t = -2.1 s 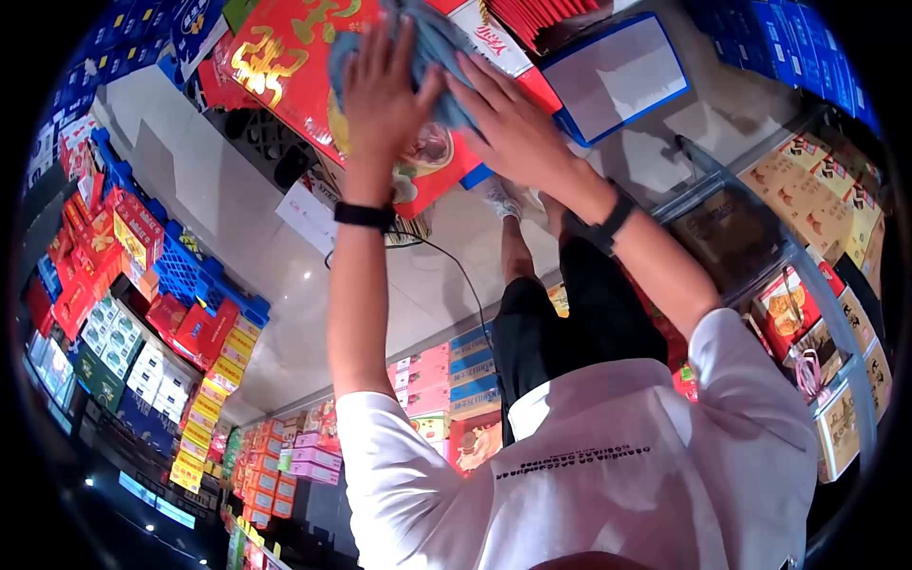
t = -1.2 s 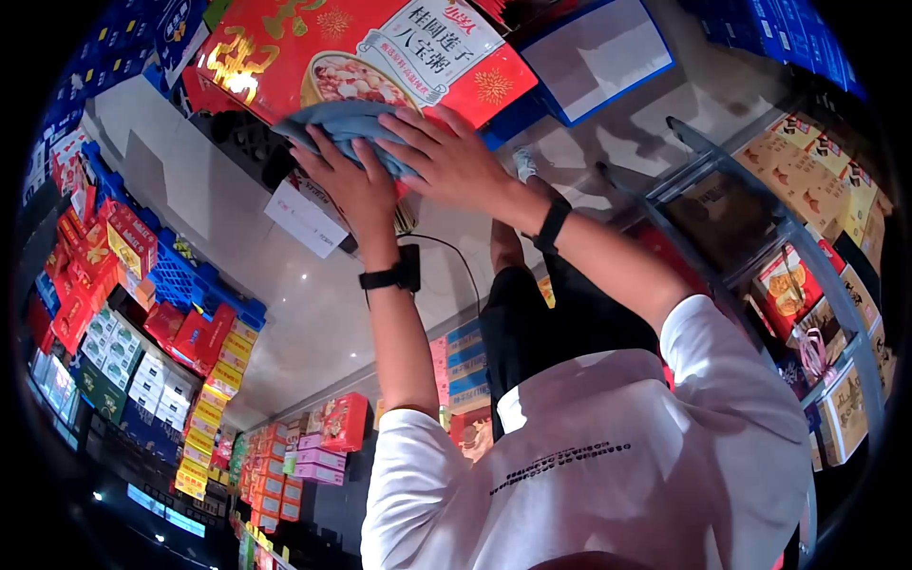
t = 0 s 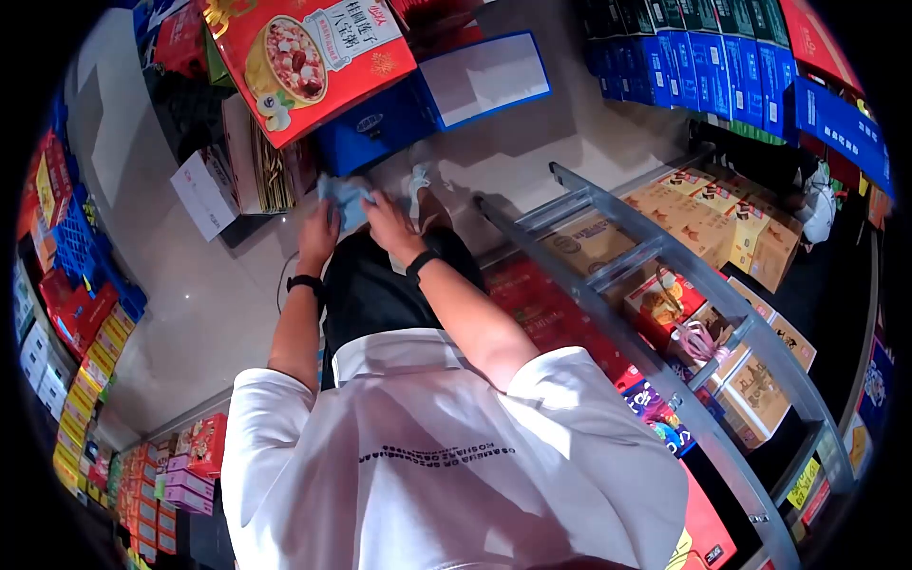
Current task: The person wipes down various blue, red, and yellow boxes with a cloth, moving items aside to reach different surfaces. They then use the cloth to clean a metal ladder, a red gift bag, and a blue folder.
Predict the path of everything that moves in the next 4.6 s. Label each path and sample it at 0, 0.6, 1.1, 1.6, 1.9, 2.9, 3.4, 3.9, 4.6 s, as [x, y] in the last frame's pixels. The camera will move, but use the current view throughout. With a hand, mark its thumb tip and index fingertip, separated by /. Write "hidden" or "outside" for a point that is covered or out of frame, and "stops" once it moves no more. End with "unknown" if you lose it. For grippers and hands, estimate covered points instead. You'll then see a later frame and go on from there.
blue-gray cleaning cloth: [346, 202] [418, 170] [500, 98] [487, 100] [423, 105] [487, 59] [429, 74] [497, 60] [505, 64]
left hand: [336, 212]/[335, 202] [390, 179]/[402, 157] [478, 106]/[478, 81] [454, 130]/[447, 93] [426, 118]/[420, 106] [460, 105]/[477, 84] [438, 118]/[447, 103] [488, 94]/[482, 84] [478, 64]/[470, 54]
right hand: [379, 224]/[365, 203] [450, 174]/[445, 154] [542, 103]/[542, 88] [500, 86]/[501, 77] [445, 111]/[440, 100] [514, 47]/[507, 31] [434, 67]/[425, 56] [527, 56]/[522, 35] [537, 79]/[543, 66]

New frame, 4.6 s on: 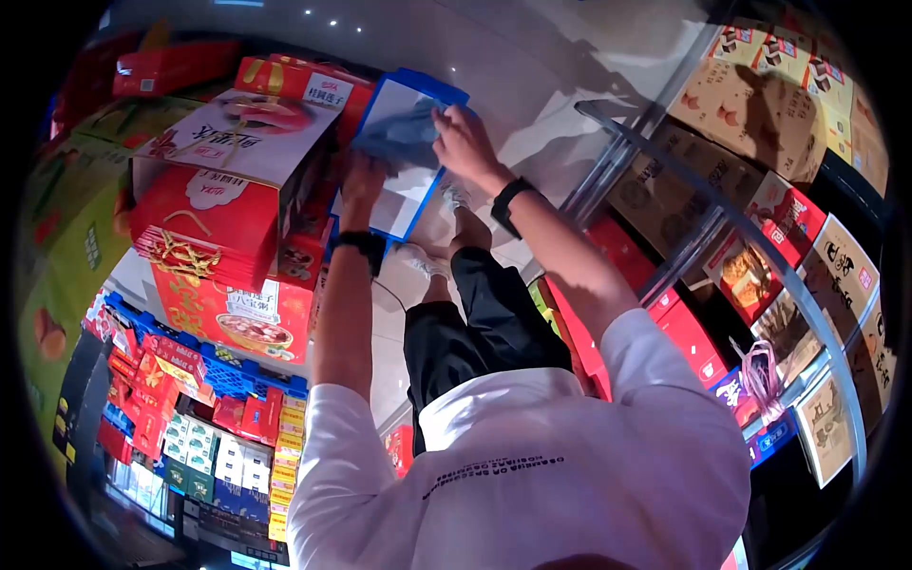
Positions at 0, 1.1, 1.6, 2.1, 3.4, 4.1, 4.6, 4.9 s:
blue-gray cleaning cloth: [399, 137] [380, 217] [351, 220] [393, 237] [366, 187] [404, 111] [421, 182] [383, 233]
left hand: [380, 151]/[366, 143] [385, 228]/[384, 228] [372, 230]/[347, 229] [404, 252]/[390, 249] [366, 209]/[342, 205] [442, 143]/[419, 109] [426, 225]/[419, 193] [389, 252]/[372, 230]
right hand: [438, 135]/[433, 109] [384, 235]/[386, 222] [341, 217]/[330, 203] [399, 225]/[384, 218] [386, 185]/[366, 176] [444, 122]/[441, 106] [437, 186]/[446, 179] [393, 241]/[404, 228]

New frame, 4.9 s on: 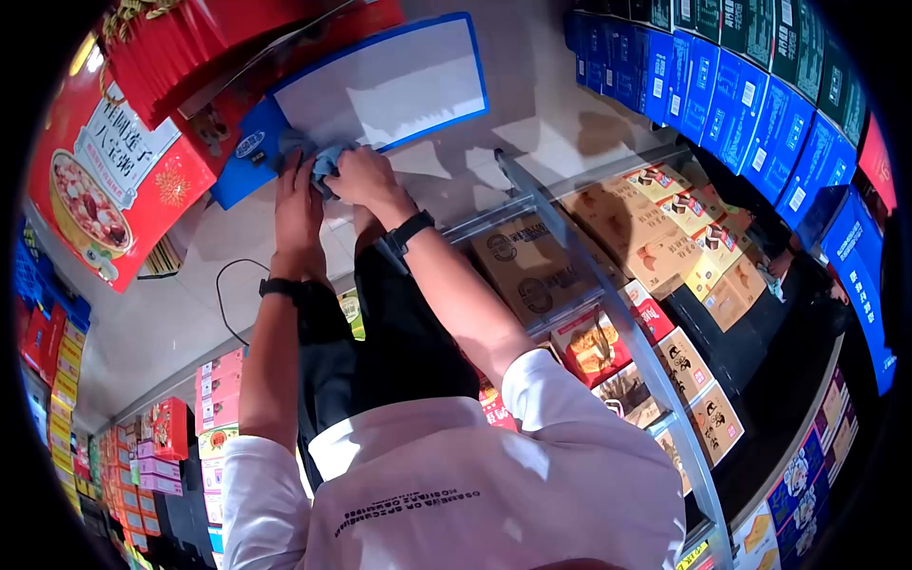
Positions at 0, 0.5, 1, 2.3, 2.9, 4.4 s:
blue-gray cleaning cloth: [316, 157] [372, 68] [416, 91] [253, 204] [221, 148] [247, 180]
left hand: [308, 184]/[310, 146] [379, 112]/[385, 73] [392, 141]/[400, 109] [211, 219]/[211, 203] [224, 181]/[228, 174] [241, 191]/[241, 186]
right hand: [323, 174]/[339, 167] [404, 32]/[424, 17] [465, 79]/[465, 39] [282, 194]/[271, 172] [247, 157]/[241, 139] [271, 168]/[264, 161]

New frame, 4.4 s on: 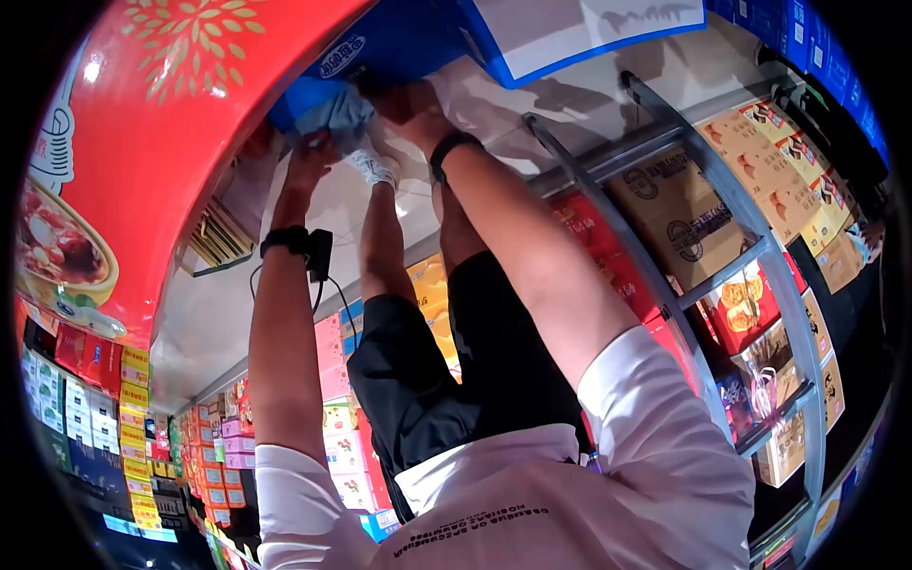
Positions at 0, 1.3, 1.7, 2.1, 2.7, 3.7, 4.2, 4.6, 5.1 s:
blue-gray cleaning cloth: [336, 114] hidden hidden [341, 151] [413, 37] [315, 117] [350, 61] [308, 105] [303, 111]
left hand: [328, 131]/[327, 125] [352, 65]/[338, 40] [408, 108]/[397, 75] [310, 142]/[290, 124] [453, 59]/[447, 36] [372, 118]/[347, 100] [319, 74]/[316, 75] [332, 120]/[315, 107] [290, 105]/[274, 90]
right hand: [376, 91]/[363, 82] [327, 59]/[324, 38] [400, 94]/[401, 87] [335, 125]/[317, 112] [452, 101]/[453, 78] [348, 95]/[342, 89] [369, 43]/[397, 1] [305, 102]/[301, 93] [310, 90]/[301, 85]

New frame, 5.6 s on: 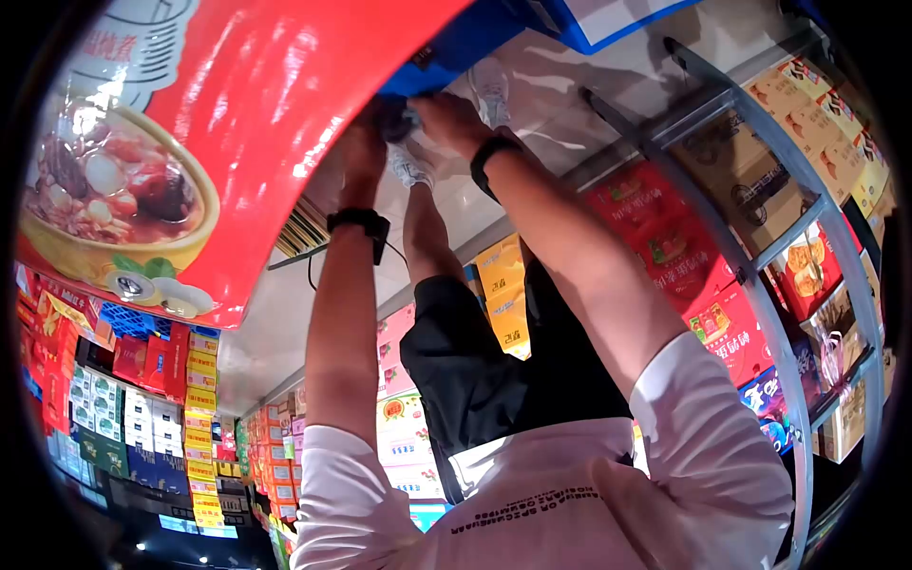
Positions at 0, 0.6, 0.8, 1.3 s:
blue-gray cleaning cloth: [396, 117] [418, 117] [412, 201] [266, 413]
left hand: [388, 120]/[395, 102] [398, 137]/[393, 129] [412, 214]/[410, 193] [278, 492]/[228, 456]
right hand: [425, 119]/[419, 109] [417, 114]/[416, 109] [397, 242]/[409, 222] [198, 303]/[229, 162]

